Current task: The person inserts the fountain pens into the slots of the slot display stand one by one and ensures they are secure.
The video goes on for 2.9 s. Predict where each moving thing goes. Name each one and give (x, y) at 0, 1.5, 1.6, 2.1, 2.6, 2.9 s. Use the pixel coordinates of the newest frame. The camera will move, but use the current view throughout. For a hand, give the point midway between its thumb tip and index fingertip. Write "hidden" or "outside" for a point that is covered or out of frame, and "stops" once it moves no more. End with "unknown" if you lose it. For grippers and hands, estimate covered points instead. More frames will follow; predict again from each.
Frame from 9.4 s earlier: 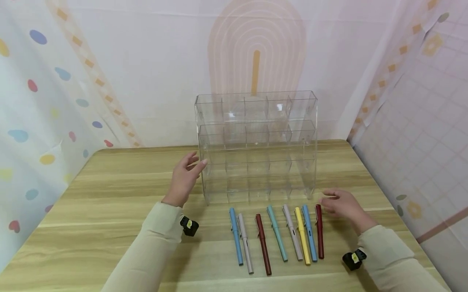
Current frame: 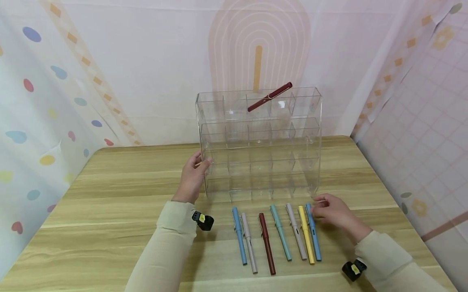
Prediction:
blue fountain pen: (314, 232) (318, 232) (319, 231) (323, 215) (326, 189) (325, 171)
right hand: (301, 205) (300, 206) (301, 205) (312, 189) (317, 162) (318, 145)

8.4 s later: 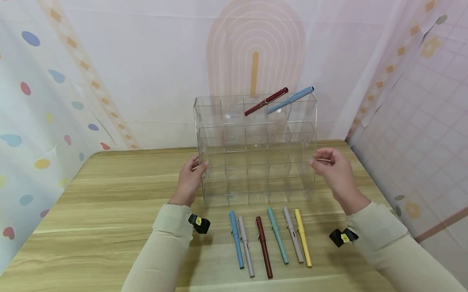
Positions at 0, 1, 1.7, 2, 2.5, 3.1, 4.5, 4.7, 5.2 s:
yellow fountain pen: (303, 238) (303, 238) (303, 238) (303, 238) (302, 237) (304, 238) (312, 202) (310, 194) (305, 171)
right hand: (301, 157) (289, 203) (285, 213) (284, 213) (284, 214) (286, 214) (307, 177) (307, 170) (309, 152)

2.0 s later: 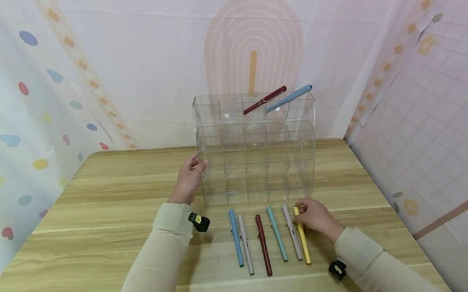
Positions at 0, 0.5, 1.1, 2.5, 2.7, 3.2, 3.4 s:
yellow fountain pen: (302, 235) (301, 234) (303, 235) (311, 199) (309, 192) (303, 169) (300, 159)
right hand: (283, 211) (283, 213) (285, 212) (306, 175) (305, 168) (307, 150) (307, 142)

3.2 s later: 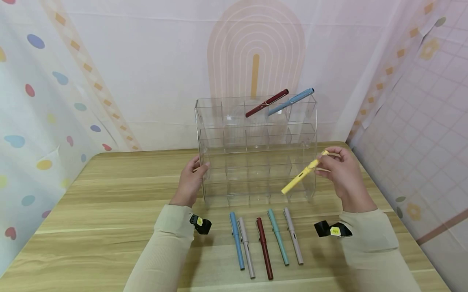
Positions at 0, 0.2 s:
yellow fountain pen: (305, 172) (302, 162)

